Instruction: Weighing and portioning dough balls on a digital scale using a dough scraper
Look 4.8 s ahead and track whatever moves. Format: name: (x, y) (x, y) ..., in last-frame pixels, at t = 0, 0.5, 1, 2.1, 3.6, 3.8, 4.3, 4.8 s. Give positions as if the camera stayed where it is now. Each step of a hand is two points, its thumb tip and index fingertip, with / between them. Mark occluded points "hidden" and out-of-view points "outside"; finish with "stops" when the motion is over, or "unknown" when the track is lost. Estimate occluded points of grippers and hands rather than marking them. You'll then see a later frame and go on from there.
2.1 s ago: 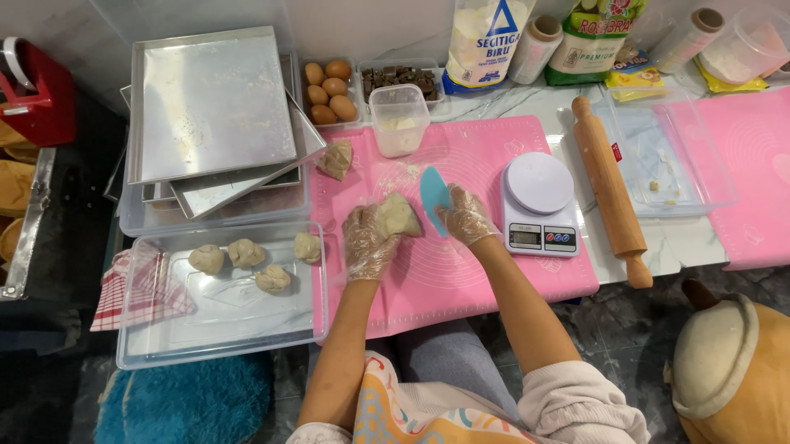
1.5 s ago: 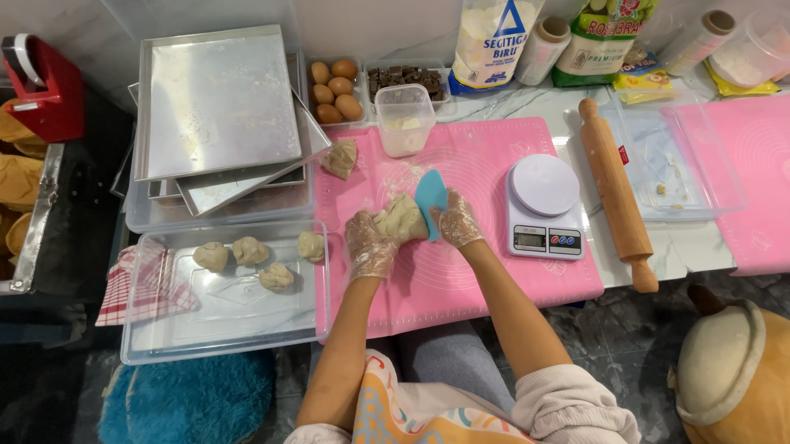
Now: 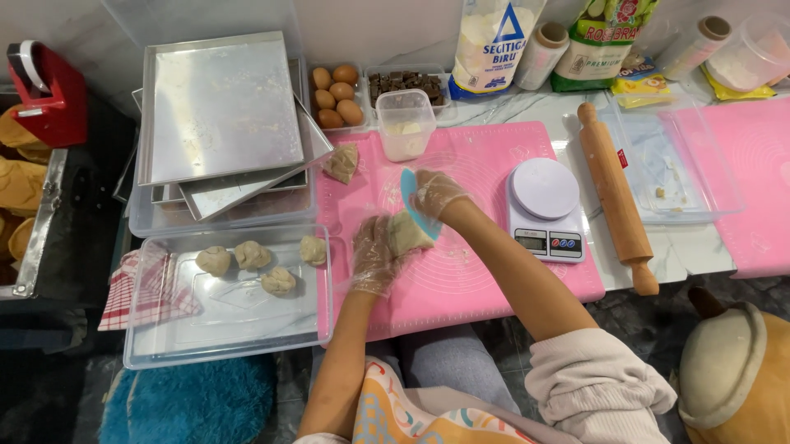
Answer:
blue dough scraper: (416, 203) (404, 202) (395, 198) (422, 220) (403, 200) (417, 204) (416, 202) (424, 206)
left hand: (414, 255)/(387, 215) (404, 263)/(381, 217) (403, 261)/(383, 218) (399, 261)/(382, 222) (398, 260)/(380, 223) stops
right hand: (413, 204)/(421, 190) (405, 204)/(406, 196) (405, 209)/(398, 189) (423, 199)/(430, 198) (401, 202)/(408, 180) (416, 199)/(428, 179) (412, 202)/(420, 179) (422, 208)/(428, 186)

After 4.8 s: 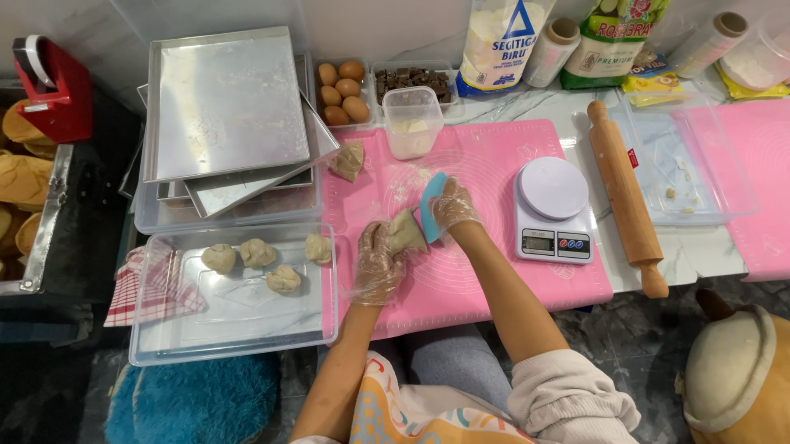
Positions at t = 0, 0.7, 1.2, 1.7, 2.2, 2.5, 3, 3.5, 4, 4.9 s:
blue dough scraper: (432, 205) (464, 173) (461, 167) (461, 167) (461, 167) (461, 167) (459, 169) (458, 167) (483, 181) (433, 219)
dough strip: hidden (438, 223) (430, 218) (452, 213) (431, 216) hidden hidden hidden hidden hidden
left hand: (401, 254)/(386, 223) (406, 251)/(385, 222) (406, 253)/(385, 222) (431, 249)/(402, 224) (428, 235)/(417, 217) (399, 242)/(380, 225) (398, 246)/(383, 232) (404, 250)/(384, 234) (452, 250)/(447, 218) (434, 233)/(433, 224)
right hand: (430, 207)/(436, 184) (468, 175)/(493, 151) (423, 224)/(434, 210) (455, 216)/(447, 181) (461, 188)/(455, 185) (448, 184)/(446, 176) (452, 166)/(475, 153) (451, 183)/(475, 167) (486, 189)/(500, 170) (441, 238)/(440, 214)

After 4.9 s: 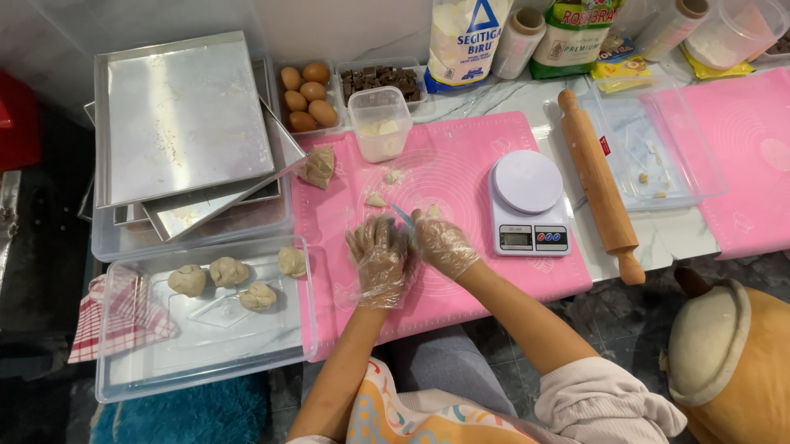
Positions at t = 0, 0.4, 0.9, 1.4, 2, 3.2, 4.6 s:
blue dough scraper: (407, 223) (409, 216) (391, 222) (369, 239) (366, 240) (368, 240) (345, 245)
medium dough chunk: (431, 216) (431, 216) (431, 216) (429, 222) (526, 176) (534, 184) (534, 184)
left hand: (409, 237)/(408, 228) (412, 248)/(406, 230) (382, 231)/(376, 236) (364, 253)/(358, 263) (361, 252)/(355, 257) (359, 255)/(355, 260) (342, 261)/(318, 255)
right hand: (418, 241)/(416, 216) (416, 234)/(420, 213) (438, 209)/(433, 196) (426, 229)/(430, 219) (518, 184)/(527, 168) (414, 234)/(411, 230) (514, 166)/(525, 150)

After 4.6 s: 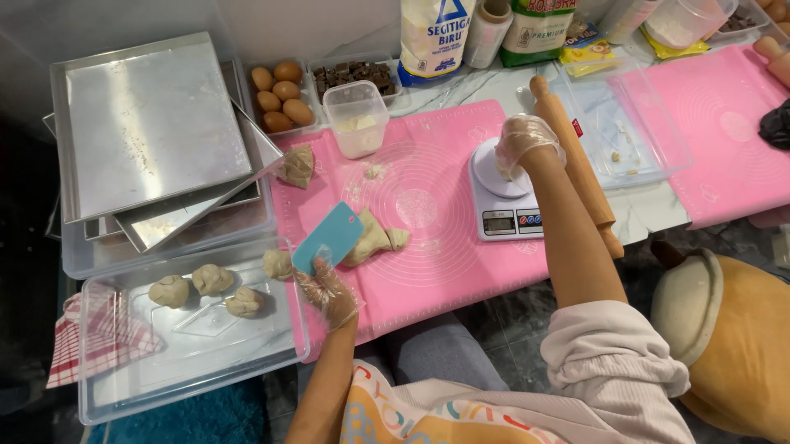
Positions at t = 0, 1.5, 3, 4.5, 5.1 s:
blue dough scraper: (328, 238) (329, 237) (447, 208) (408, 215) (369, 219)
left hand: (327, 255)/(302, 251) (322, 255)/(299, 252) (405, 243)/(389, 228) (402, 245)/(399, 236) (360, 237)/(351, 240)
right hand: (490, 150)/(500, 133) (370, 185)/(368, 179) (443, 223)/(449, 204) (410, 229)/(415, 210) (426, 227)/(435, 225)

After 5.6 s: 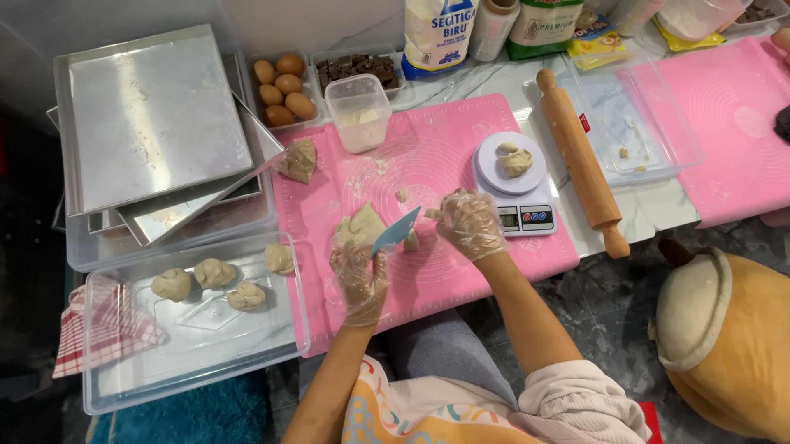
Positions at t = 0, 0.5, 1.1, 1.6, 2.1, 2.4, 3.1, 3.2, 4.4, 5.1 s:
blue dough scraper: (396, 229) (382, 233) (379, 237) (379, 237) (379, 238) (378, 238) (391, 223) (386, 223) (404, 206) (418, 191)
small oblong dough piece: (433, 215) (507, 172) (502, 178) stops
left hand: (379, 247)/(375, 253) (367, 256)/(361, 260) (362, 260)/(356, 262) (361, 260)/(357, 263) (361, 261)/(356, 265) (361, 261)/(355, 266) (382, 234)/(373, 235) (376, 231)/(368, 231) (391, 220)/(379, 213) (385, 225)/(380, 212)
right hand: (437, 220)/(450, 216) (507, 178)/(522, 171) (405, 242)/(407, 235) (411, 237)/(413, 233) (501, 159)/(509, 146) (488, 154)/(491, 149) (403, 224)/(399, 203) (399, 219)/(393, 207) (417, 210)/(419, 191) (425, 201)/(432, 195)

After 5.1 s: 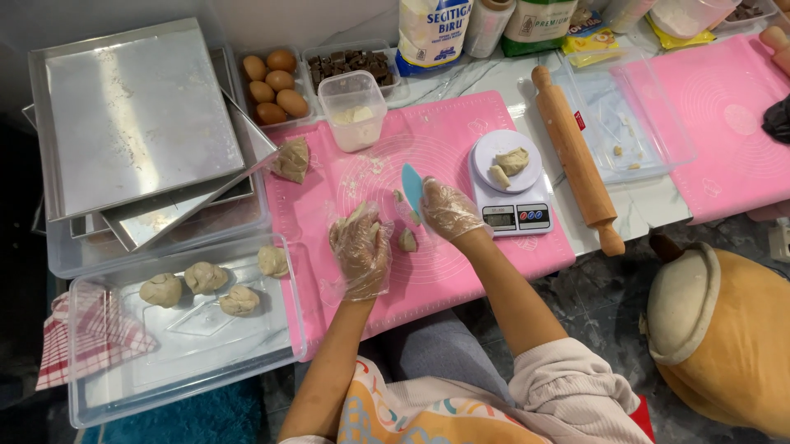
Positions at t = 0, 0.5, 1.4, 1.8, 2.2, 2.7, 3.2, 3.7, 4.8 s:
blue dough scraper: (413, 191) (406, 199) (404, 218) (382, 222) (367, 230) (366, 232) (367, 231) (362, 233) (360, 234)
left hand: (381, 226)/(376, 213) (390, 217)/(373, 191) (393, 234)/(391, 240) (371, 243)/(365, 249) (356, 254)/(349, 254) (353, 255)/(348, 257) (355, 255)/(347, 256) (350, 256)/(345, 259) (350, 259)/(341, 263)
right hand: (420, 201)/(427, 195) (423, 200)/(422, 190) (428, 217)/(432, 210) (501, 167)/(504, 160) (489, 174)/(487, 176) (402, 244)/(405, 237) (402, 244)/(402, 240) (423, 190)/(421, 184) (534, 156)/(532, 148)

